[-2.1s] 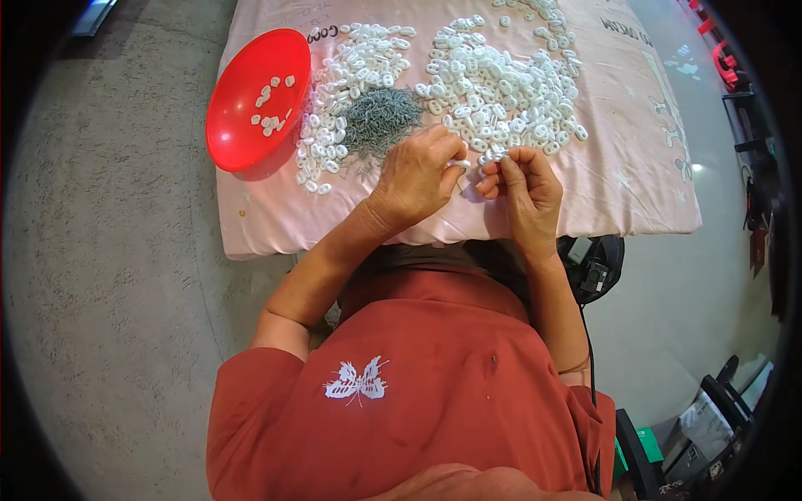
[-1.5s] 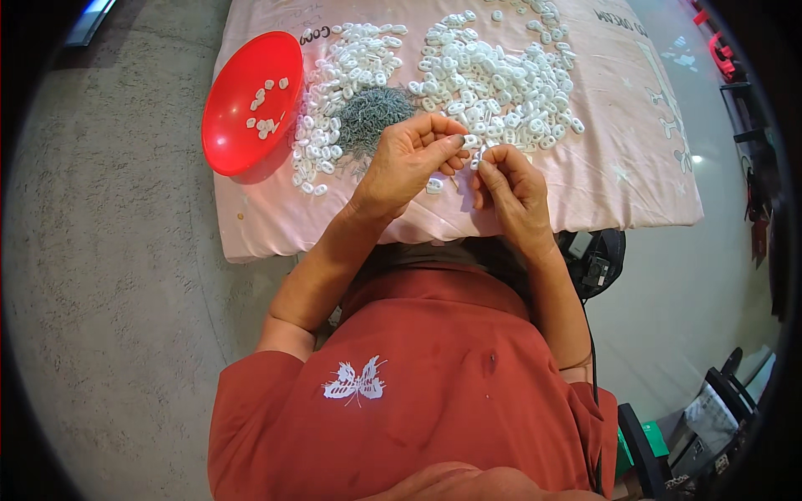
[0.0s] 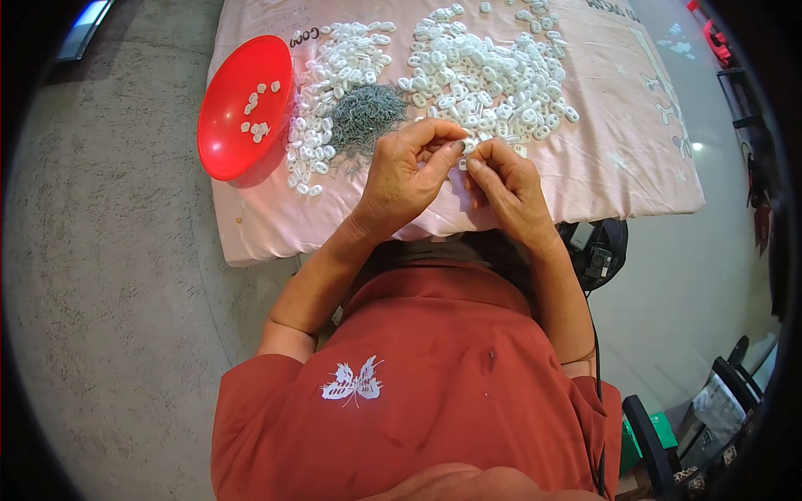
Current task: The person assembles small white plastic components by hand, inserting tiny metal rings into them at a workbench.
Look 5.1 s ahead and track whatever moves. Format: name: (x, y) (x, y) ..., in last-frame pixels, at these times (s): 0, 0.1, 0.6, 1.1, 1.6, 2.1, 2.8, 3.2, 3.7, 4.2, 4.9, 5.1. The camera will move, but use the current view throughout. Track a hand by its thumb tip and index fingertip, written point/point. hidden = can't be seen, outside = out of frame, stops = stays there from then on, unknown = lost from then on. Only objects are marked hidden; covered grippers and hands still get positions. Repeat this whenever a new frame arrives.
white plastic oval cap: (469, 145) (470, 146) (464, 146) (466, 146) (468, 149) (467, 148) (472, 154) (472, 154) (477, 150) (483, 154) (480, 154) (455, 145)
white plastic oval base: (465, 163) (465, 163) (463, 163) (467, 161) (469, 161) (469, 162) (470, 162) (472, 157) (477, 152) (483, 157) (480, 156) (455, 148)
left hand: (456, 147)/(460, 139) (457, 149)/(461, 140) (454, 150)/(458, 141) (455, 152)/(458, 141) (459, 153)/(459, 142) (457, 154)/(458, 144) (460, 162)/(463, 151) (468, 171)/(469, 147) (471, 167)/(471, 144) (472, 168)/(475, 150) (473, 166)/(475, 154) (447, 154)/(447, 144)
right hand: (471, 162)/(470, 172) (471, 162)/(471, 172) (470, 163)/(467, 166) (474, 165)/(469, 158) (476, 165)/(469, 159) (477, 165)/(477, 159) (477, 165)/(482, 150) (480, 166)/(474, 146) (485, 161)/(477, 140) (490, 164)/(483, 145) (490, 160)/(480, 147) (482, 162)/(472, 138)

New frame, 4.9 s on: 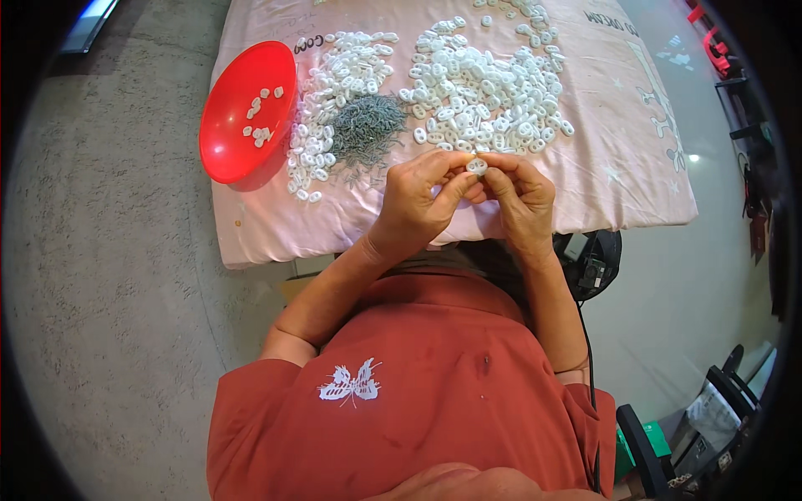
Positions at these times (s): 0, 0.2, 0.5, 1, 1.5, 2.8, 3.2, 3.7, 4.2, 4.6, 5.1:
white plastic oval cap: (476, 165) (452, 157) (275, 96) hidden hidden hidden hidden hidden hidden hidden hidden
white plastic oval base: (476, 168) (452, 159) (276, 98) hidden hidden hidden hidden hidden hidden hidden hidden
left hand: (469, 177)/(471, 165) (444, 165)/(444, 155) (277, 107)/(276, 100) (411, 133)/(415, 124) (417, 143)/(415, 134) (456, 165)/(454, 165) (391, 146)/(392, 143) (406, 159)/(407, 154) (405, 147)/(410, 141) (408, 143)/(406, 139) (419, 164)/(415, 160)
right hand: (485, 172)/(476, 158) (478, 173)/(469, 150) (493, 165)/(488, 138) (489, 168)/(481, 161) (477, 175)/(472, 170) (474, 168)/(467, 163) (485, 164)/(476, 163) (482, 163)/(475, 165) stops

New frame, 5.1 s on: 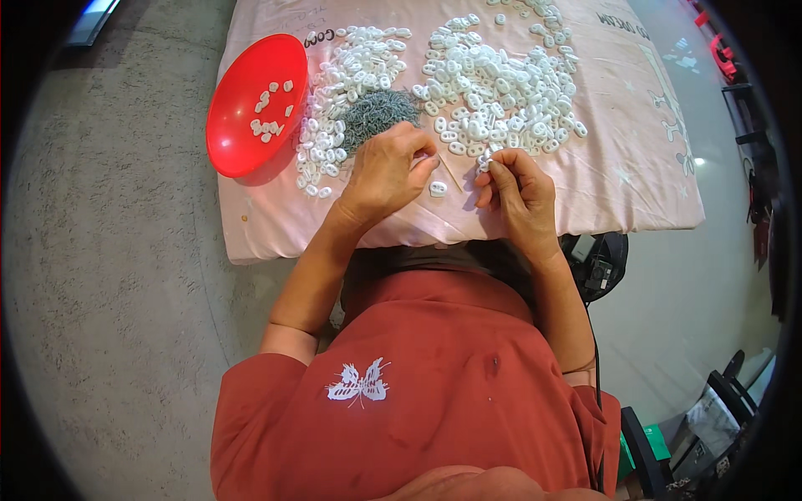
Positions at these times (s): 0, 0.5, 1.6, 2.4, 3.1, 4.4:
white plastic oval cap: hidden hidden hidden hidden (428, 171) (472, 155)
left hand: (432, 161)/(428, 157) (445, 154)/(442, 153) (477, 162)/(481, 155) (486, 168)/(492, 161) (418, 174)/(418, 168) (460, 153)/(465, 147)

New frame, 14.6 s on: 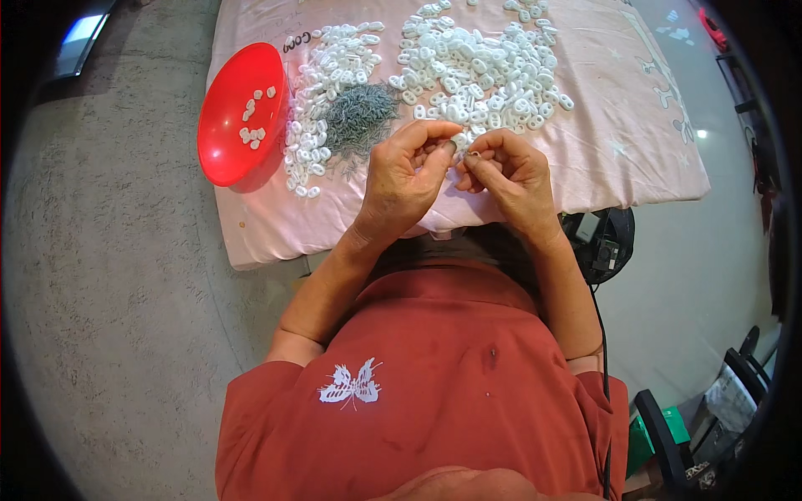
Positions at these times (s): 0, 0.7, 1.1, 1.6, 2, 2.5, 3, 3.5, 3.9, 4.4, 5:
right hand: (471, 159)/(469, 155) (472, 158)/(470, 154) (470, 159)/(469, 156) (472, 158)/(470, 155) (470, 159)/(469, 153) (471, 157)/(473, 150) (475, 156)/(473, 147) (477, 153)/(472, 147) (476, 151)/(465, 144) (473, 149)/(462, 141) (471, 149)/(461, 138)

